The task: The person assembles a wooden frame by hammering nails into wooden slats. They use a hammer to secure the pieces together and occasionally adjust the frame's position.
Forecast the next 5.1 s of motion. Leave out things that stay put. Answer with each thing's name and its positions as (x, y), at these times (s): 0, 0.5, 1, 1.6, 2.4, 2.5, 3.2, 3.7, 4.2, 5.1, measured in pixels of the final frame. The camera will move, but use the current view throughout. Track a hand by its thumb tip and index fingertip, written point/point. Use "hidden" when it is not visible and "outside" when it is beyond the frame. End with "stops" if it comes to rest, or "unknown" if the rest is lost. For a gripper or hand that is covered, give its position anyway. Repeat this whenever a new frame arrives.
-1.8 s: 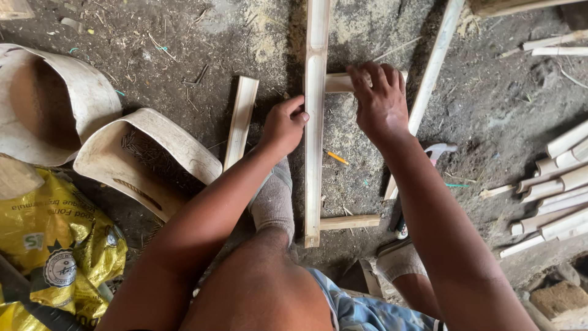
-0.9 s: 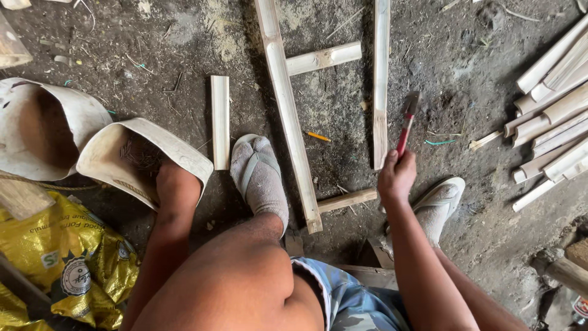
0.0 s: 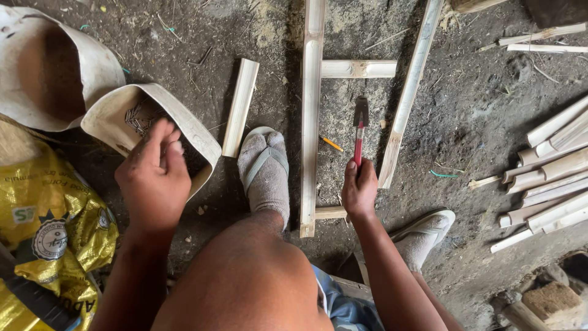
red-handled claw hammer: (359, 140) (347, 138) (332, 120) (339, 117) (343, 122) (369, 143) (368, 133) (324, 111) (424, 142) (425, 136)
short plain bamboo slat: (240, 108) (240, 108) (240, 108) (240, 108) (240, 108) (240, 108) (240, 108) (240, 108) (244, 86) (364, 117)
left hand: (173, 139)/(174, 131) (302, 75)/(304, 71) (309, 72)/(305, 74) (302, 78)/(297, 70) (314, 93)/(303, 102) (313, 93)/(304, 101) (314, 94)/(303, 103) (312, 94)/(301, 105) (254, 115)/(225, 82) (307, 129)/(300, 125)
right hand: (352, 161)/(353, 164) (348, 163)/(336, 164) (335, 144)/(326, 154) (341, 145)/(326, 158) (342, 155)/(325, 161) (351, 174)/(332, 167) (351, 158)/(335, 157) (336, 134)/(326, 149) (411, 168)/(419, 172) (363, 141)/(381, 127)

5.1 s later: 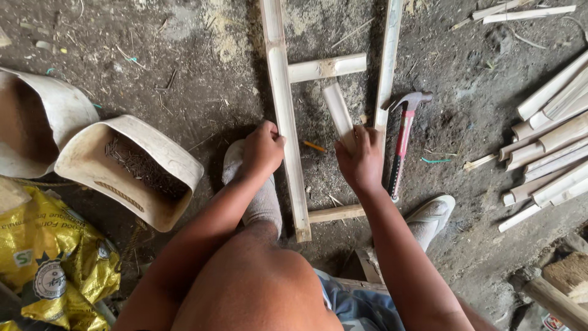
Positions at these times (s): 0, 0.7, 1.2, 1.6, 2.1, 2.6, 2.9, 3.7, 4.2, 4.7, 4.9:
red-handled claw hammer: (403, 138) (403, 138) (403, 138) (403, 138) (403, 138) (403, 138) (403, 138) (375, 138) (333, 143) (323, 139) (315, 133)
long bamboo rail with end crosspiece: (286, 120) (277, 101) (289, 101) (286, 102) (285, 100) (284, 97) (277, 114) stops
short plain bamboo slat: (341, 118) (318, 87) (308, 88) (303, 88) (305, 86) (309, 84) (322, 96) stops
left hand: (284, 137)/(277, 134) (276, 114)/(271, 112) (292, 119)/(292, 113) (288, 120)/(289, 107) (287, 121)/(288, 109) (286, 122)/(286, 108) (268, 128)/(263, 120) (179, 169)/(174, 162) (212, 136)/(209, 131) (283, 88)/(279, 81) (284, 90)/(278, 82)
right hand: (341, 143)/(358, 127) (319, 102)/(317, 80) (316, 102)/(313, 84) (316, 103)/(312, 85) (315, 102)/(311, 84) (316, 98)/(310, 82) (364, 115)/(377, 95) (373, 162)/(370, 163) (332, 170)/(330, 168) (322, 166)/(321, 171) (318, 162)/(313, 167)

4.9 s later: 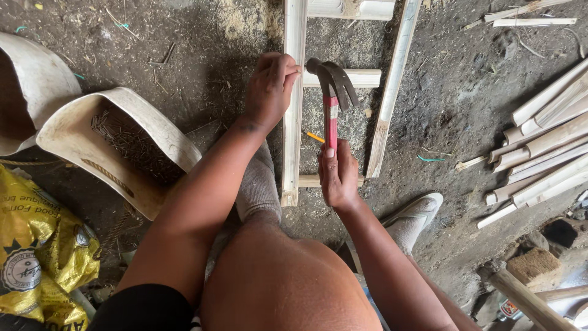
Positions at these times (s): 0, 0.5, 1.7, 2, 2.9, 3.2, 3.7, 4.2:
red-handled claw hammer: (331, 118) (332, 118) (329, 119) (319, 114) (418, 130) (428, 143) stops
long bamboo rail with end crosspiece: (294, 103) (294, 103) (283, 91) (282, 88) (287, 72) (282, 72) (274, 69) (308, 172)
long bamboo slat: (392, 85) (392, 85) (392, 85) (392, 85) (392, 85) (419, 76) (378, 86) (327, 90)
left hand: (297, 72)/(293, 64) (290, 78)/(280, 58) (291, 100)/(272, 104) (289, 99)/(269, 107) (294, 94)/(284, 100) (288, 87)/(286, 87) (282, 77)/(280, 79) (316, 135)/(325, 121)
right hand: (330, 148)/(323, 153) (330, 147)/(324, 154) (333, 149)/(327, 148) (330, 138)/(324, 141) (402, 149)/(415, 152) (383, 134)/(406, 123) (349, 149)/(353, 148) (339, 135)/(339, 133)

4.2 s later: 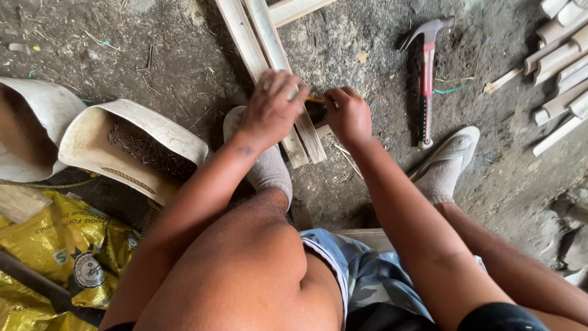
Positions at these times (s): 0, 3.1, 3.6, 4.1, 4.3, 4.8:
short yellow pencil: (316, 100) (308, 147) (310, 144) (305, 148) (320, 139) (288, 72)
long bamboo slat: (276, 51) (323, 143) (319, 138) (315, 133) (313, 131) (270, 49)
left hand: (299, 103)/(303, 86) (306, 118)/(298, 115) unknown
right hand: (326, 97)/(326, 95) (315, 157)/(321, 159) (317, 156)/(320, 159) (314, 156)/(316, 159) (322, 142)/(321, 143) (286, 74)/(291, 74)

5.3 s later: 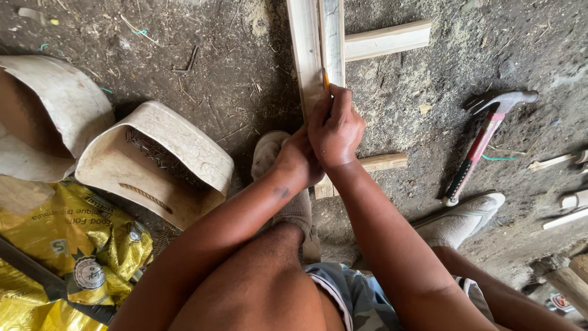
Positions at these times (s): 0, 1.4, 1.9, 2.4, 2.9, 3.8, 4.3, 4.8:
short yellow pencil: (326, 81) (333, 74) (319, 20) (313, 17) (312, 20) (399, 103) (382, 136) (440, 115)
long bamboo rail with end crosspiece: (308, 64) (308, 64) (308, 64) (308, 64) (308, 64) (297, 51) (295, 44) outside
long bamboo slat: (334, 55) (330, 45) (333, 18) (335, 19) (328, 15) (326, 64) (349, 55) (422, 24)
left hand: (322, 153)/(329, 139) (328, 154)/(336, 136) (328, 172)/(342, 159) (326, 181)/(337, 168) (325, 176)/(337, 164) (302, 104)/(293, 97) (300, 83)/(305, 75) outside
right hand: (326, 91)/(331, 91) (332, 81)/(335, 78) (320, 27)/(319, 26) (313, 23)/(315, 19) (314, 24)/(314, 25) (396, 111)/(398, 115) (365, 136)/(370, 139) (420, 112)/(430, 116)

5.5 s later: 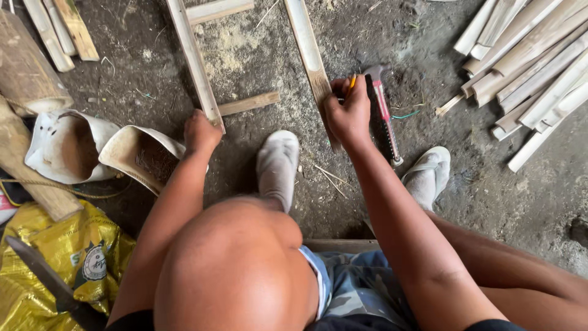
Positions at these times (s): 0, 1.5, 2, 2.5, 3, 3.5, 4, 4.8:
red-handled claw hammer: (384, 110) (384, 110) (384, 110) (384, 110) (373, 81) (306, 110) (303, 114) (303, 99)
short yellow pencil: (352, 84) (328, 47) stops
long bamboo rail with end crosspiece: (195, 60) (208, 72) stops
long bamboo slat: (311, 60) (267, 67) (271, 66) (270, 65) (269, 64) (271, 69) (271, 67) (274, 81)
left hand: (220, 123)/(203, 115) (175, 159)/(170, 160) (174, 145)/(174, 142) (227, 123)/(231, 118) (277, 95)/(279, 95) (275, 95)/(278, 100) (275, 94)/(278, 97) (275, 85)/(267, 86)
right hand: (335, 94)/(343, 88) (292, 113)/(294, 112) (292, 111)/(293, 111) (346, 105)/(349, 98) (375, 92)/(381, 95) (308, 122)/(306, 135) (305, 123)/(306, 133) (288, 116)/(294, 119)

